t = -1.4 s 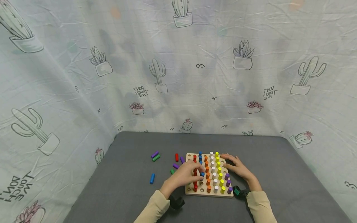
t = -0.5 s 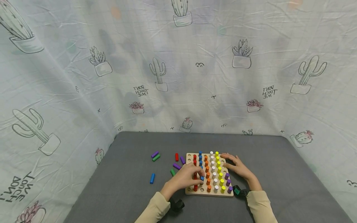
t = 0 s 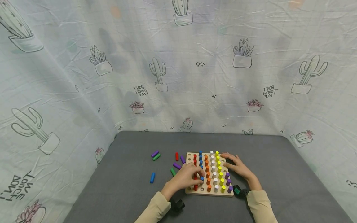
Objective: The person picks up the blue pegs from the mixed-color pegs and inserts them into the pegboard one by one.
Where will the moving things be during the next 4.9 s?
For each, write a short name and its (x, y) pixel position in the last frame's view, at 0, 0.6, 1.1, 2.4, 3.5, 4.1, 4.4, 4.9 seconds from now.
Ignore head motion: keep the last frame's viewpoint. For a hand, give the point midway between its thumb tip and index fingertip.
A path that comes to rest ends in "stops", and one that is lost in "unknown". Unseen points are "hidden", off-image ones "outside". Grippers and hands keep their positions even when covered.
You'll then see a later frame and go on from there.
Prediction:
left hand: (203, 182) (203, 183) (202, 181) (187, 175) (170, 175) (161, 175) (157, 175) (154, 177)

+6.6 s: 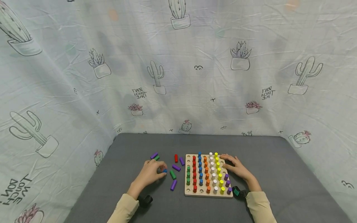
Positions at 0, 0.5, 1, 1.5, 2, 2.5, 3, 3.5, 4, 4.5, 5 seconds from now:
blue peg: (165, 171) (170, 170) (177, 169) (182, 168) (188, 169) (194, 171) (197, 175) (201, 179) (202, 184) (202, 187) (202, 187)
left hand: (165, 174) (170, 173) (176, 172) (182, 171) (188, 171) (193, 175) (196, 178) (200, 183) (201, 187) (201, 190) (202, 191)

